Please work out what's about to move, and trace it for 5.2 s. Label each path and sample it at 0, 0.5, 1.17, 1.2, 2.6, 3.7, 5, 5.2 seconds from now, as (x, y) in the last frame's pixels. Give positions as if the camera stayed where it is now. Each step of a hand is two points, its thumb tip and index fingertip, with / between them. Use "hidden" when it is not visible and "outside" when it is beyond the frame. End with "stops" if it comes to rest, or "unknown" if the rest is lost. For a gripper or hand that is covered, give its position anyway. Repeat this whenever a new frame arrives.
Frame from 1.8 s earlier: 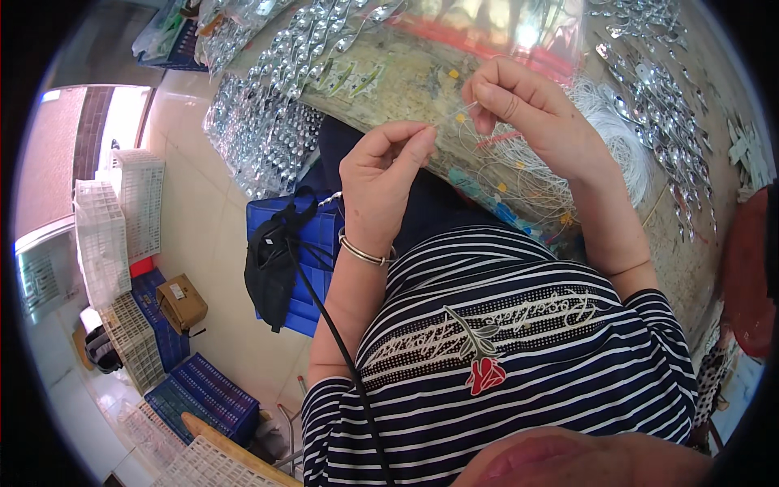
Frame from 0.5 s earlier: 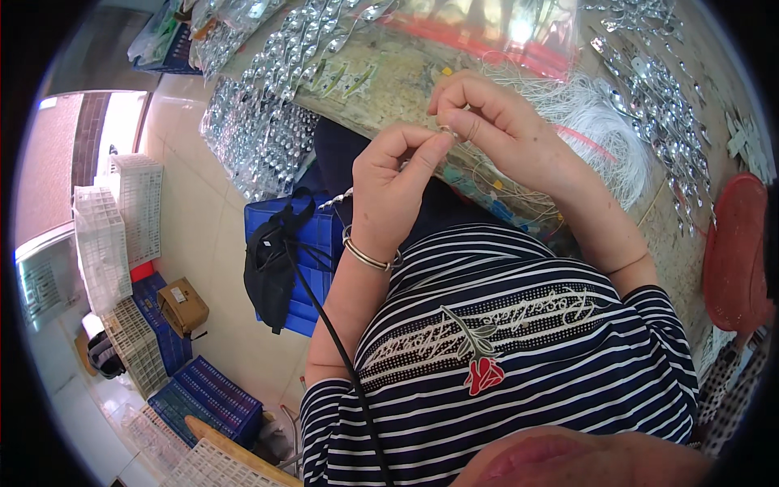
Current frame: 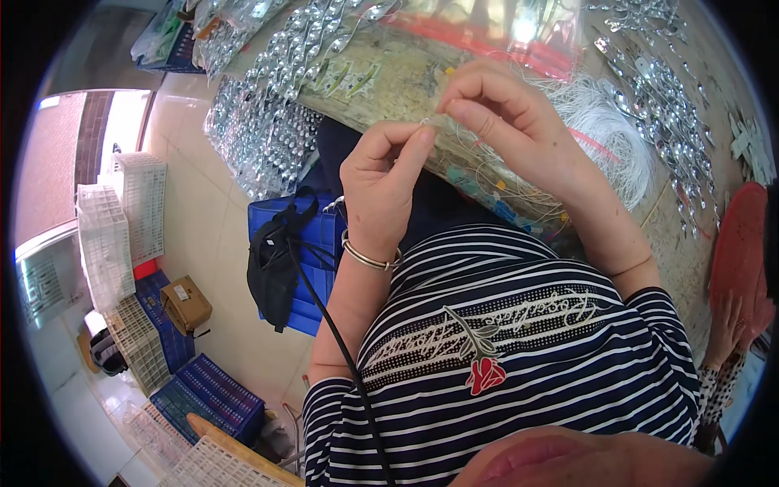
twisted silver spiral rod: (336, 202) (338, 200) (338, 198) (338, 198) (333, 198) (327, 203) (405, 137) (415, 121)
thin white string: (432, 117) (425, 123) (433, 125) (433, 125) (438, 131) (423, 153) (492, 63) (497, 53)
left hand: (427, 139)/(429, 134) (429, 141)/(425, 133) (430, 138)/(430, 135) (428, 139)/(430, 135) (434, 148)/(432, 142) (420, 163)/(423, 159) (389, 171)/(387, 147) (379, 171)/(376, 152)
right hand: (459, 111)/(450, 110) (450, 128)/(445, 119) (452, 129)/(455, 122) (451, 130)/(454, 122) (449, 107)/(450, 118) (435, 162)/(433, 151) (518, 40)/(509, 47) (540, 26)/(524, 27)

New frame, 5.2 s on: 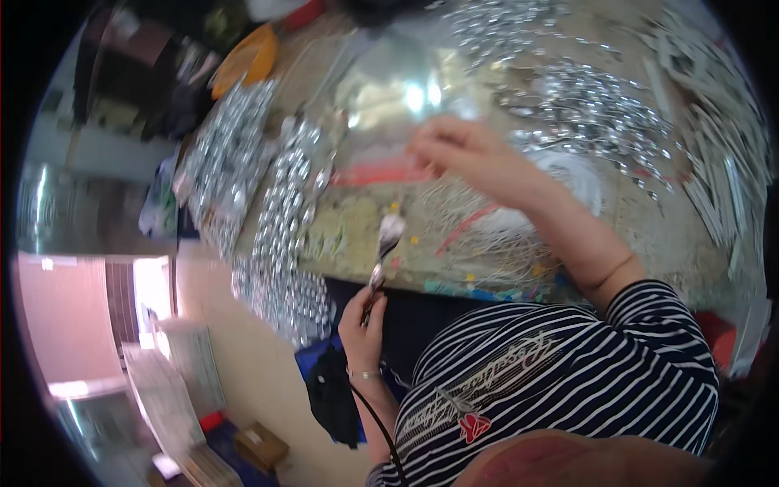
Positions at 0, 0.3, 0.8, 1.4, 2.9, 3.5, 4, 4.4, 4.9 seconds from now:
twisted silver spiral rod: (381, 262) (377, 276) (305, 255) (278, 200) hidden hidden hidden hidden hidden
twisted silver spiral rod: hidden hidden hidden hidden (373, 252) (382, 245) (374, 255) (368, 263) (339, 269)
thin white string: hidden hidden hidden hidden hidden (439, 177) (392, 198) (383, 260) (390, 218)
left hand: (379, 301)/(372, 287) (375, 308)/(367, 297) (315, 283)/(304, 273) (288, 249)/(277, 225) (368, 262)/(327, 224) (393, 264)/(400, 253) (400, 265)/(377, 237) (393, 270)/(370, 239) (364, 267)/(374, 262)
right hand: (421, 149)/(414, 155) (428, 143)/(419, 152) (417, 169)/(413, 175) (474, 128)/(473, 127) (359, 192)/(366, 211) (441, 165)/(445, 155) (400, 177)/(402, 177) (381, 247)/(382, 244) (405, 187)/(406, 190)

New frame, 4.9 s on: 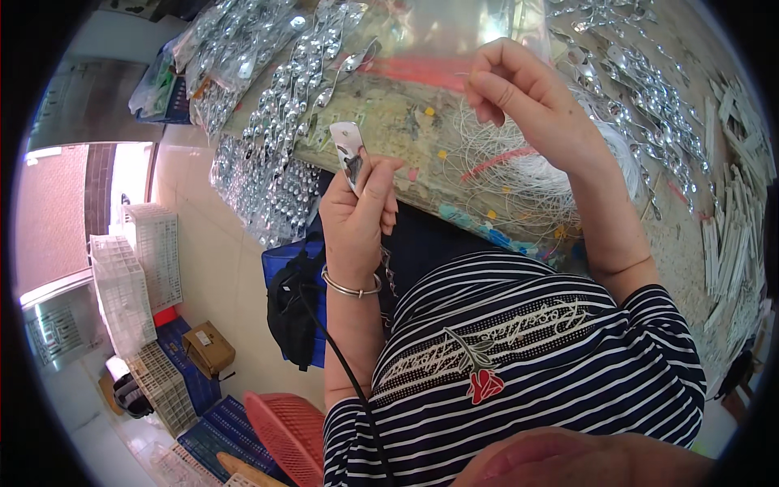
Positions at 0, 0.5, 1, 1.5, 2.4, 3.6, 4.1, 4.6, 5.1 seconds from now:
twisted silver spiral rod: (352, 161) (377, 142) (320, 158) (380, 154) (368, 168) (397, 160) stops
thin white string: (438, 116) (450, 123) (438, 96) (420, 161) (418, 158) (422, 127) stops
left hand: (385, 165)/(397, 164) (419, 155)/(423, 141) (364, 156)/(371, 148) (412, 167)/(415, 167) (400, 178)/(407, 177) (411, 176)/(412, 158) (410, 175)/(406, 149) stops
right hand: (475, 84)/(472, 90) (470, 109)/(464, 107) (509, 56)/(504, 54) (435, 165)/(431, 157) (436, 148)/(432, 144) (441, 129)/(441, 128) stops

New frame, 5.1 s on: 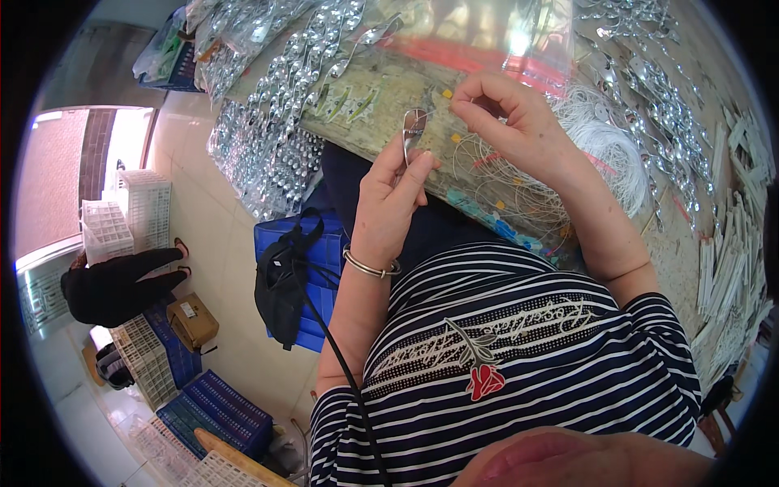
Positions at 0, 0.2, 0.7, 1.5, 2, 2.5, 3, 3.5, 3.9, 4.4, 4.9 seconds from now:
twisted silver spiral rod: (411, 138) (415, 138) (425, 143) (430, 154) (428, 165) (437, 163) (450, 174) (417, 176) (352, 175) (342, 224) (342, 224)
thin white string: (439, 110) (437, 118) (438, 122) (439, 135) (434, 140) (452, 143) (466, 145) (429, 149) (413, 117) (441, 136) (456, 124)
left hand: (426, 155)/(421, 128) (426, 155)/(428, 137) (432, 161)/(422, 119) (432, 172)/(429, 133) (433, 174)/(433, 144) (439, 182)/(443, 144) (444, 162)/(449, 152) (404, 157)/(414, 153) (334, 158)/(345, 149) (433, 152)/(438, 142) (441, 162)/(446, 154)
right hand: (461, 112)/(463, 111) (456, 119)/(457, 119) (452, 128)/(452, 122) (450, 132)/(448, 127) (446, 141)/(449, 134) (454, 122)/(454, 127) (446, 140)/(445, 141) (446, 147)/(446, 148) (494, 85)/(486, 86) (461, 133)/(456, 130) (469, 115)/(464, 111)

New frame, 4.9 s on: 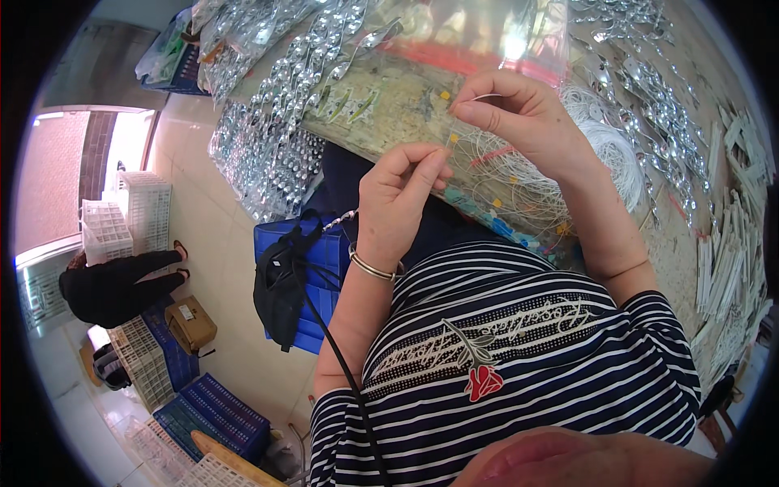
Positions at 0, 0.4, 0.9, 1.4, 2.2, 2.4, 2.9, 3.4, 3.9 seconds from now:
thin white string: (453, 122) (465, 123) (451, 135) (446, 149) (439, 142) (440, 135) (437, 143) stops
left hand: (438, 159)/(444, 152) (444, 163)/(451, 156) (442, 161)/(450, 155) (448, 166)/(452, 161) (431, 157)/(436, 147) (427, 155)/(431, 145) stops
right hand: (465, 113)/(460, 109) (478, 92)/(465, 96) (463, 111)/(451, 118) (449, 138)/(445, 140) (447, 129)/(442, 136) (455, 110)/(443, 124) (447, 129)/(435, 133) (447, 133)/(435, 133) (446, 137)/(438, 139)

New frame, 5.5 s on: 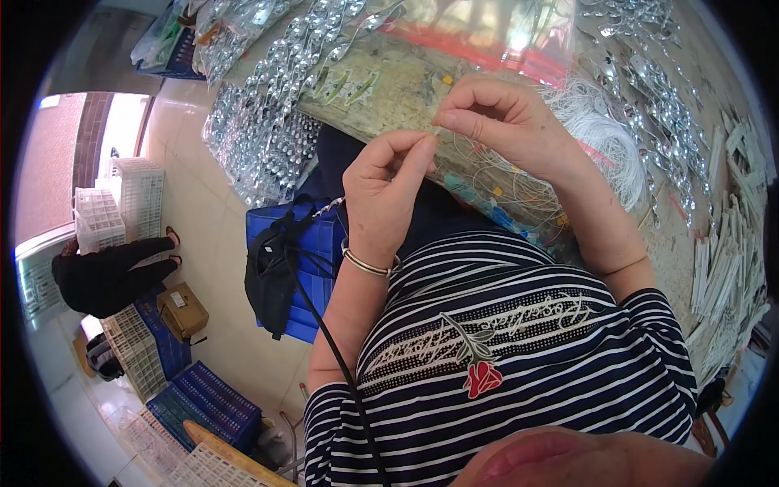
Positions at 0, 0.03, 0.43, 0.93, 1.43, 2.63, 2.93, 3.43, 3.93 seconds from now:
twisted silver spiral rod: (330, 207) (329, 207) (329, 209) (331, 208) (326, 225) hidden hidden hidden hidden
thin white string: (437, 130) (438, 131) (445, 130) (443, 123) (413, 132) (444, 139) (430, 122) (434, 118) (437, 116)
left hand: (429, 148)/(430, 139) (430, 148)/(431, 140) (430, 147)/(429, 139) (425, 146)/(424, 133) (411, 143)/(416, 136) (440, 148)/(441, 145) (428, 137)/(429, 128) (432, 136)/(430, 127) (432, 131)/(433, 124)
right hand: (450, 119)/(444, 124) (450, 120)/(447, 123) (458, 115)/(460, 114) (466, 115)/(455, 126) (440, 161)/(444, 153) (449, 126)/(449, 126) (453, 124)/(445, 117) (459, 123)/(457, 113) (454, 124)/(454, 116)

